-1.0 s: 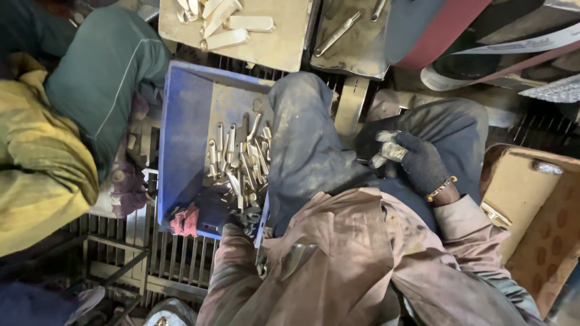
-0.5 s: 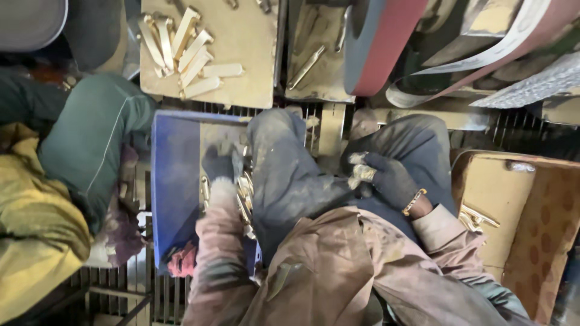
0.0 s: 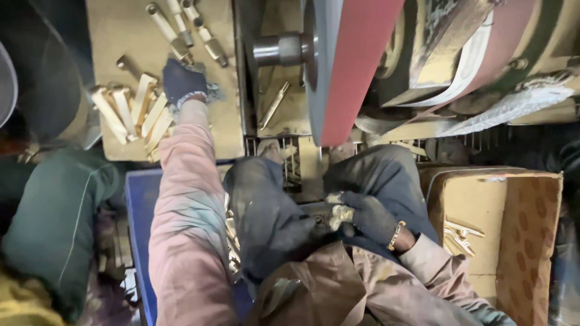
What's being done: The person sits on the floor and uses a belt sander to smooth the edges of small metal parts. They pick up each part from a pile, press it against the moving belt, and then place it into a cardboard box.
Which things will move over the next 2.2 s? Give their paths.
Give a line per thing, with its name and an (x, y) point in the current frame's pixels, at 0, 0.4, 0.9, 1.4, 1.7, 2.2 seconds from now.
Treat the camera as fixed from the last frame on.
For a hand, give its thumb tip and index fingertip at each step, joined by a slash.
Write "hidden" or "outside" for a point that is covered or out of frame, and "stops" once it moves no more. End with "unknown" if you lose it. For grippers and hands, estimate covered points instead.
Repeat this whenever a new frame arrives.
brass lever handle: (167, 32) (165, 25) (192, 97) (333, 223) (391, 248) (359, 251)
crumpled grey rag: (209, 90) (208, 90) (203, 138) (301, 271) (332, 267) (327, 245)
left hand: (200, 63)/(179, 61) (183, 58)/(168, 49) (179, 122)/(190, 120) (299, 252)/(307, 232) (339, 257)/(349, 237) (336, 215)/(336, 207)
right hand: (337, 211)/(328, 203) (337, 209)/(326, 203) (341, 211)/(330, 203) (345, 258)/(328, 221) (369, 247)/(354, 224) (359, 271)/(348, 254)

